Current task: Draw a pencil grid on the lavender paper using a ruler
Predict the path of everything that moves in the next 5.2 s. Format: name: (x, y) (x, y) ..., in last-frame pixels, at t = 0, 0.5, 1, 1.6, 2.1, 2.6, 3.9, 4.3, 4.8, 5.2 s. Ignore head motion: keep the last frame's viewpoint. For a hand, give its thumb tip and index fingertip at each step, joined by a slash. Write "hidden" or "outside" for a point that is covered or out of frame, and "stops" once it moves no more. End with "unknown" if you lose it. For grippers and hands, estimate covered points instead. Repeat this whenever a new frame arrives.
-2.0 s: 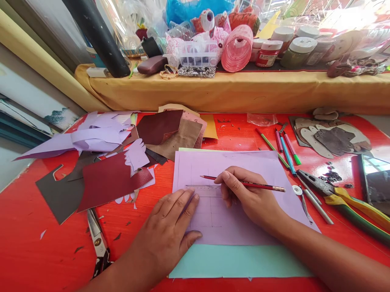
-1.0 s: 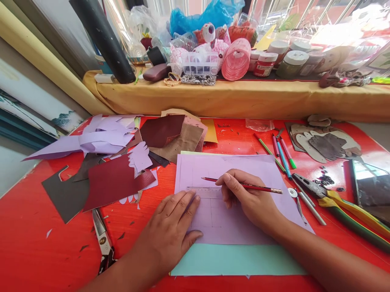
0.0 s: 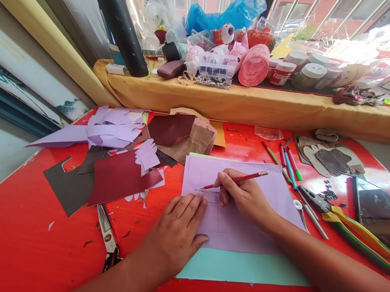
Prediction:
red pencil: (235, 180) (234, 181) (233, 181) (244, 184) (256, 189) (257, 188) (266, 183) stops
clear plastic ruler: (217, 197) (216, 198) (216, 198) (223, 198) (227, 199) (227, 199) (211, 242) (210, 239) (212, 236) (214, 235)
left hand: (210, 233)/(207, 201) (210, 232)/(207, 201) (210, 233)/(208, 202) (209, 230)/(207, 202) (210, 232)/(208, 202) (208, 229)/(207, 202) (212, 244)/(214, 219) (207, 237)/(215, 214) (209, 240)/(215, 211) (211, 239)/(216, 209)
right hand: (217, 170)/(216, 189) (217, 171)/(216, 189) (216, 171)/(217, 191) (225, 174)/(226, 194) (238, 177)/(235, 195) (240, 176)/(236, 194) (252, 170)/(243, 185) (251, 170)/(242, 186) stops

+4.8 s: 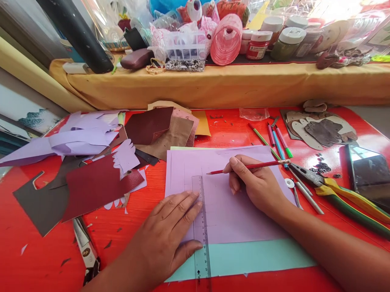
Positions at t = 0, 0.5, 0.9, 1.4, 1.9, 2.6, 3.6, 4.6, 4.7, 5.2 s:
red pencil: (248, 167) (247, 167) (247, 168) (247, 168) (247, 168) (245, 171) (243, 172) (242, 173) (242, 173) (245, 171)
right hand: (229, 156)/(226, 175) (228, 156)/(225, 175) (227, 156)/(225, 175) (227, 157)/(225, 175) (228, 157)/(225, 176) (224, 161)/(221, 180) (222, 163)/(222, 182) (221, 164)/(223, 182) (221, 164)/(223, 182) (225, 161)/(222, 178)

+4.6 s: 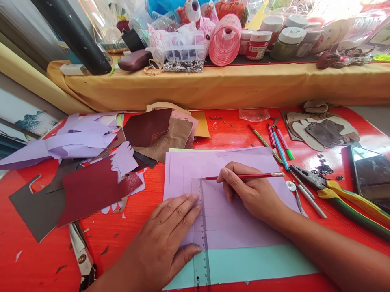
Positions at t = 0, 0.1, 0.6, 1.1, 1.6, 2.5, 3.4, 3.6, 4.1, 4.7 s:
clear plastic ruler: (200, 235) (200, 235) (200, 236) (179, 235) (180, 237) (177, 236) stops
left hand: (195, 241)/(202, 206) (196, 241)/(202, 206) (198, 243)/(201, 206) (181, 225)/(180, 203) (178, 232)/(184, 207) stops

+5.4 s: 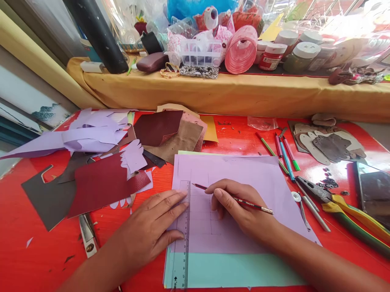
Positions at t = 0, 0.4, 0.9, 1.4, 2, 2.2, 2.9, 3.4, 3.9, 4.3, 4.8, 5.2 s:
red pencil: (233, 198) (231, 198) (229, 197) (229, 197) (229, 198) (228, 198) (232, 195) (244, 192) (246, 186) (247, 179) (238, 171) (233, 165)
clear plastic ruler: (182, 236) (182, 236) (183, 236) (182, 236) (182, 237) (182, 237) (182, 236) (209, 219) (216, 210) (218, 200) (212, 190) (211, 189)
left hand: (183, 231)/(189, 205) (182, 230)/(188, 205) (182, 231)/(188, 205) (181, 230)/(189, 204) (181, 230)/(190, 203) (181, 231)/(189, 205) (179, 224)/(189, 205) (190, 221)/(194, 200) (192, 221)/(194, 199) (191, 220)/(190, 196) (195, 223)/(195, 194) (195, 222)/(196, 194)
right hand: (213, 189)/(206, 198) (212, 191)/(208, 199) (213, 189)/(207, 199) (211, 188)/(209, 202) (212, 189)/(209, 202) (211, 190)/(209, 202) (216, 186)/(209, 198) (229, 179)/(219, 187) (234, 174)/(223, 183) (235, 166)/(225, 176) (227, 158)/(217, 169) (220, 156)/(214, 166)

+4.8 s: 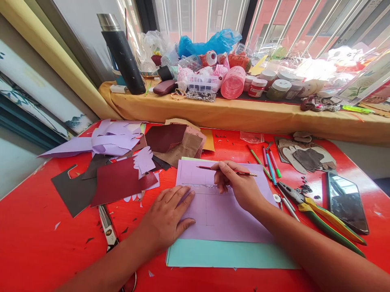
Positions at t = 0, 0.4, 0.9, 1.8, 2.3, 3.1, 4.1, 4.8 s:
red pencil: (227, 171) (224, 167) (226, 170) (226, 170) (225, 171) (220, 176) (218, 179) (226, 175)
right hand: (218, 161)/(212, 170) (213, 159)/(209, 168) (219, 159)/(214, 173) (218, 160)/(214, 173) (217, 160)/(213, 175) (209, 167)/(208, 182) (205, 171)/(206, 186) (212, 165)/(214, 182)

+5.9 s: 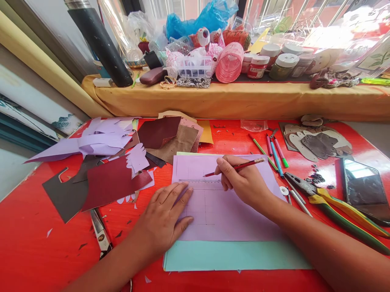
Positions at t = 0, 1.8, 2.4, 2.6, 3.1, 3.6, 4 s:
clear plastic ruler: (208, 186) (215, 228) (229, 254) (229, 267) stops
left hand: (190, 213)/(192, 189) outside (207, 270)/(210, 248) (207, 272)/(210, 256) (192, 243)/(195, 239) (191, 240)/(195, 235) (193, 241)/(197, 234)
right hand: (215, 156)/(218, 176) (219, 151)/(221, 166) stops

